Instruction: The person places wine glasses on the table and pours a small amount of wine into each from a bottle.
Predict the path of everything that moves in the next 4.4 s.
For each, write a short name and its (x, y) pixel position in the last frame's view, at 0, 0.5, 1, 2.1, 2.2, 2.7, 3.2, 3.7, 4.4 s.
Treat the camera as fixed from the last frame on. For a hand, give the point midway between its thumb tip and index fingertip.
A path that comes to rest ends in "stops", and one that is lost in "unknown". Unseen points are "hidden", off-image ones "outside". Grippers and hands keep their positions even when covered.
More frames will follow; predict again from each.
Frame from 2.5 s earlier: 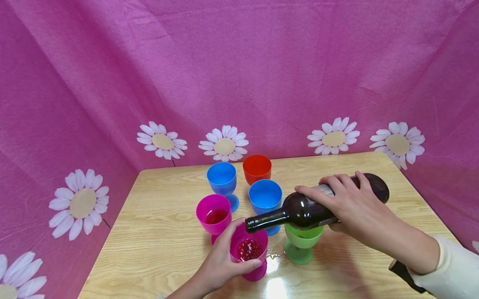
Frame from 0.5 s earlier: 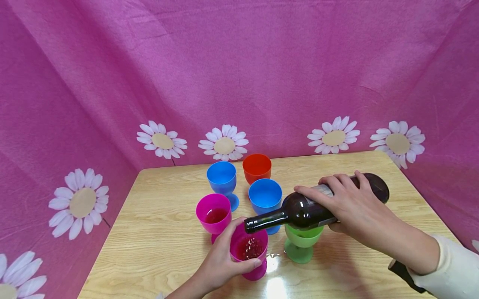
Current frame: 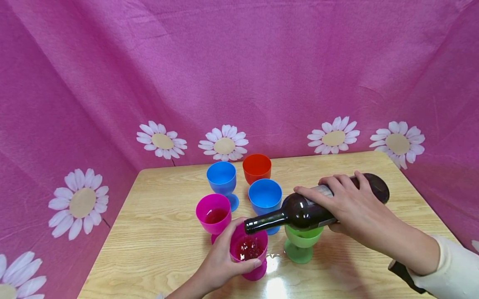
dark green wine bottle: (321, 205) (321, 205) (322, 206) (324, 195) (324, 193) (331, 187) (338, 188) (342, 190) (342, 193)
right hand: (311, 206) (312, 206) (312, 205) (324, 195) (325, 193) (329, 188) (333, 187) (336, 188) (337, 190)

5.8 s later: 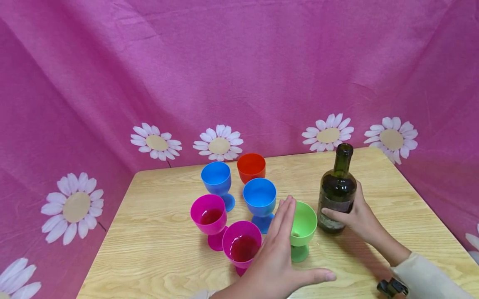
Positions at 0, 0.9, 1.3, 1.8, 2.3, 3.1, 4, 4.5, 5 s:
dark green wine bottle: (338, 190) (339, 191) (338, 190) (335, 192) (328, 194) (337, 193) (346, 191) (348, 188) (349, 185)
left hand: (313, 226) (302, 211) (302, 210) unknown
right hand: (332, 189) (333, 189) (333, 189) (329, 191) (326, 195) (336, 190) (342, 190) (342, 188) (344, 185)

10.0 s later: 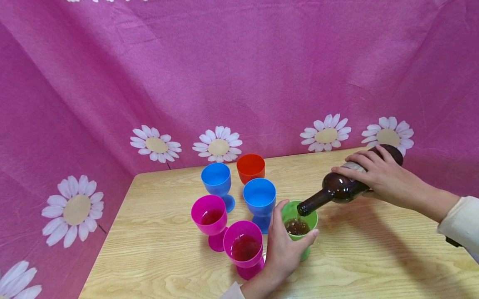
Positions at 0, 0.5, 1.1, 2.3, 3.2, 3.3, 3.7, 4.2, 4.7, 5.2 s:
dark green wine bottle: (349, 182) (349, 182) (349, 182) (349, 185) (349, 193) (348, 192) (342, 193) (333, 189) (329, 187) (327, 185)

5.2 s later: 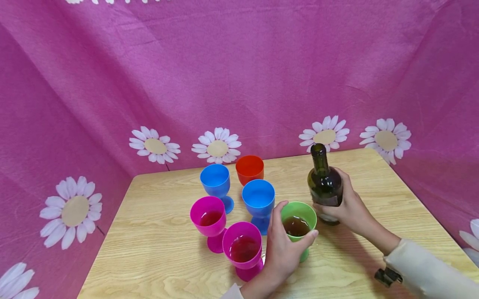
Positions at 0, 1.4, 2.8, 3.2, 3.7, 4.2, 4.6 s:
left hand: (303, 211) (303, 210) (293, 198) (265, 186) (260, 186) stops

